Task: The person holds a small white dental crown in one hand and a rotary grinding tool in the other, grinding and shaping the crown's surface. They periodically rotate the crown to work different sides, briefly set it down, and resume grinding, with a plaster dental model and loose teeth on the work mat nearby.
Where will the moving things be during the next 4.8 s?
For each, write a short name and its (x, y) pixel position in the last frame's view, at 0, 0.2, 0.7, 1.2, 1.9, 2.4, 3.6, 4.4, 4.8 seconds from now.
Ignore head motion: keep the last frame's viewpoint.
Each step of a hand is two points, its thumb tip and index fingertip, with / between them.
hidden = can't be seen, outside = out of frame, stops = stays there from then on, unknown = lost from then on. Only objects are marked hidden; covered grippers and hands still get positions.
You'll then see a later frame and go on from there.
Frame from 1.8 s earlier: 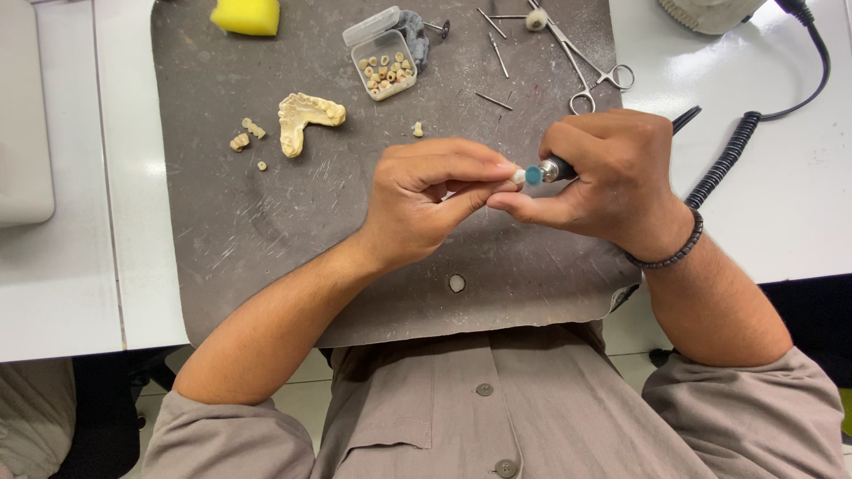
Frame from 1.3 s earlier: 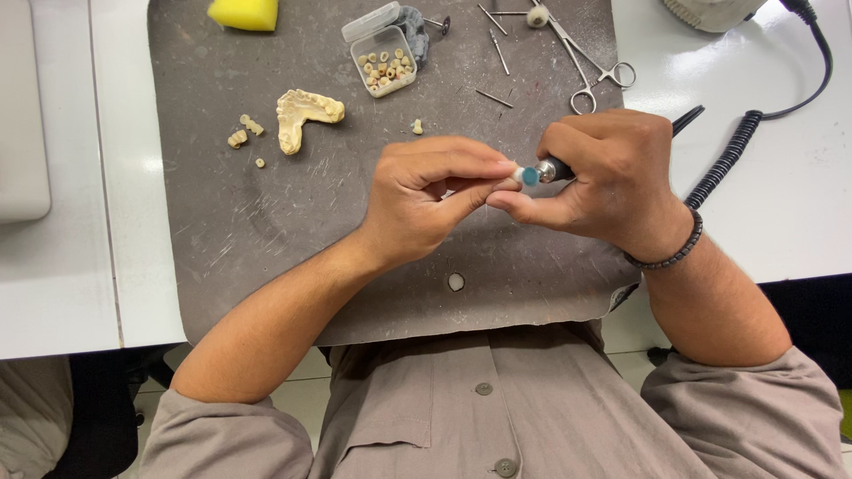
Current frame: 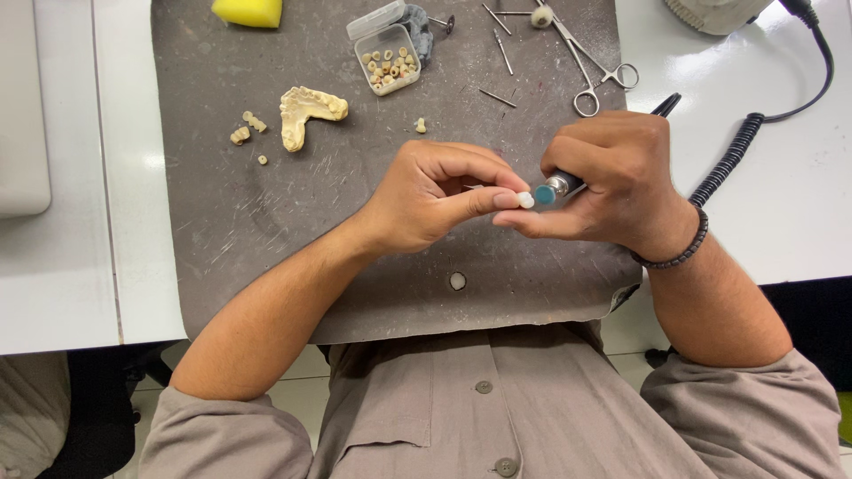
small white dental crown: (524, 200) (524, 206) (524, 208) (513, 168) (509, 160) (515, 178) (516, 181) stops
rotary grinding handpiece with teal disc: (564, 184) (558, 190) (558, 191) (597, 194) (592, 180) (555, 169) (564, 176) stops
left hand: (508, 200)/(521, 193) (509, 206)/(522, 199) (508, 207)/(519, 201) (496, 179)/(509, 158) (497, 174)/(512, 150) (501, 187)/(511, 168) (504, 193)/(516, 169) (507, 197)/(524, 171) (507, 193)/(527, 169)
right hand: (498, 212)/(570, 182) (495, 220)/(570, 192) (494, 218)/(569, 193) (520, 175)/(531, 155) (513, 159)/(528, 149) (485, 204)/(564, 183) (490, 211)/(561, 182) (495, 214)/(572, 189) (496, 206)/(570, 179)

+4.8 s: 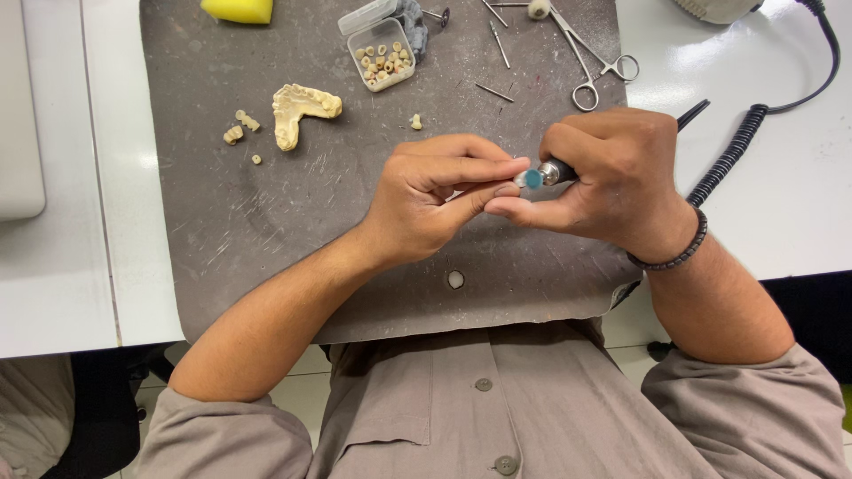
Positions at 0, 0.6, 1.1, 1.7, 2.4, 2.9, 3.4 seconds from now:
small white dental crown: (520, 178) (508, 153) (515, 168) (507, 161) (516, 174) stops
rotary grinding handpiece with teal disc: (558, 170) (579, 167) (567, 162) (589, 171) (555, 164) (559, 162) (551, 167)
left hand: (506, 189)/(526, 164) (489, 162)/(512, 135) (501, 181)/(512, 156) (494, 174)/(503, 156) (499, 186)/(507, 178) (496, 184)/(504, 176) (494, 180)/(502, 175)
right hand: (496, 202)/(570, 174) (504, 196)/(572, 171) (500, 182)/(552, 164) (518, 170)/(528, 144) (486, 202)/(564, 181) stops

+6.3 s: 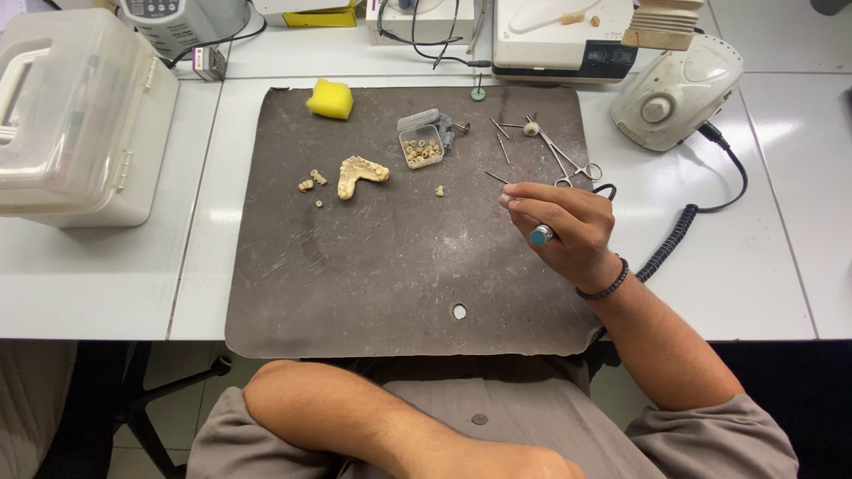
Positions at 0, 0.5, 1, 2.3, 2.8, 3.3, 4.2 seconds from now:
small white dental crown: (505, 198) (501, 199) (492, 186) (488, 231) (481, 237) stops
rotary grinding handpiece with teal disc: (545, 232) (546, 223) (537, 209) (525, 228) (508, 234) stops
right hand: (503, 206)/(512, 206) (505, 217)/(511, 205) (507, 192)/(502, 183) (473, 261)/(521, 227) (464, 270)/(512, 241) stops

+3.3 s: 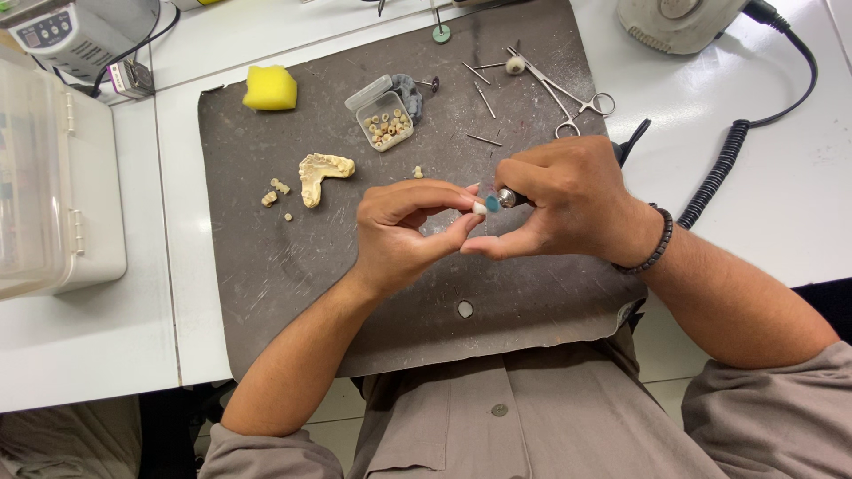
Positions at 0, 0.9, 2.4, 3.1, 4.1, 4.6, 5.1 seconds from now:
small white dental crown: (479, 209) (478, 212) (480, 209) (473, 181) (479, 183) (505, 211) (503, 210)
rotary grinding handpiece with teal disc: (514, 197) (508, 200) (512, 204) (533, 195) (544, 205) (534, 191) (532, 194)
left hand: (471, 220)/(471, 205) (474, 225)/(475, 209) (471, 219)/(475, 203) (462, 193)/(470, 173) (475, 198)/(483, 179) (494, 222)/(500, 204) (492, 221)/(500, 203)
right hand: (468, 248)/(520, 200) (472, 253)/(518, 206) (472, 250)/(517, 206) (480, 197)/(479, 171) (488, 186)/(488, 171) (485, 236)/(544, 192) (481, 234)/(539, 196)

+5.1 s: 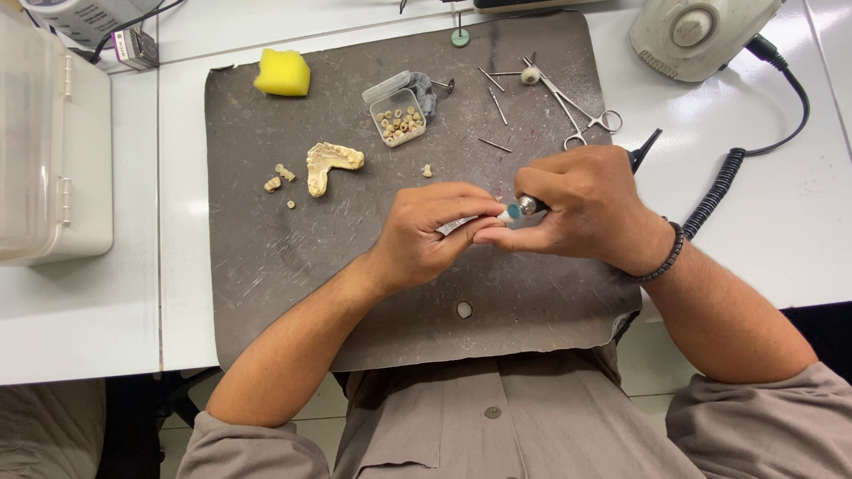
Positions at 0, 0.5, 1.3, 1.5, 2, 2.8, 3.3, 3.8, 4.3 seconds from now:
small white dental crown: (505, 217) (504, 217) (503, 218) (504, 213) (505, 215) (495, 193) (506, 211) (510, 223) (511, 225)
rotary grinding handpiece with teal disc: (534, 204) (533, 205) (533, 207) (542, 202) (537, 207) (567, 206) (551, 197) (539, 206) (539, 208)
left hand: (493, 227)/(503, 209) (493, 227)/(501, 211) (495, 227)/(506, 208) (493, 224)/(500, 201) (495, 227)/(500, 204) (494, 207)/(494, 187) (492, 226)/(500, 202) (492, 238)/(503, 215) (494, 239)/(504, 217)
right hand: (481, 239)/(540, 206) (480, 242)/(538, 212) (481, 241)/(539, 214) (480, 236)/(544, 206) (479, 239)/(547, 213) (502, 198)/(509, 183) (492, 236)/(546, 199) (490, 242)/(555, 208) (491, 244)/(558, 213)

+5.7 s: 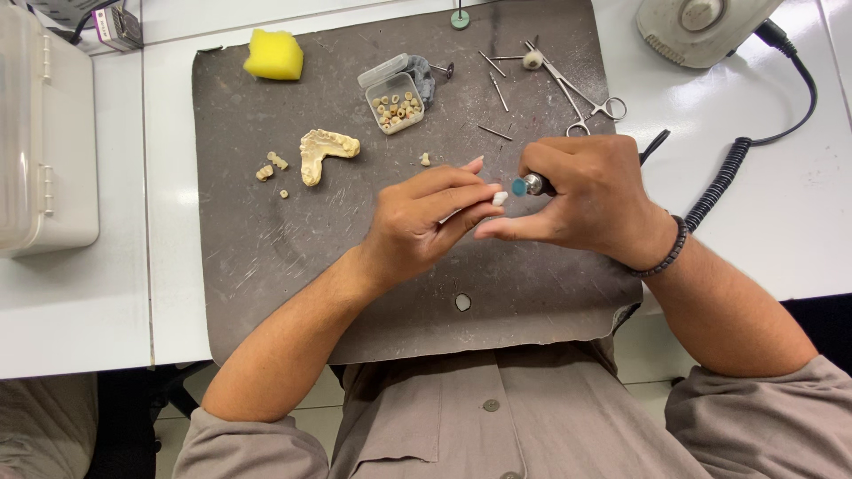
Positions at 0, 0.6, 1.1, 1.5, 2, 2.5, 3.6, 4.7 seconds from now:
rotary grinding handpiece with teal disc: (539, 184) (534, 192) stops
right hand: (480, 236)/(548, 191) (478, 233)/(552, 203) (477, 232)/(548, 202) (479, 234)/(547, 202) (479, 241)/(551, 207) (480, 239)/(553, 210) (478, 242)/(553, 215) (475, 238)/(544, 209)

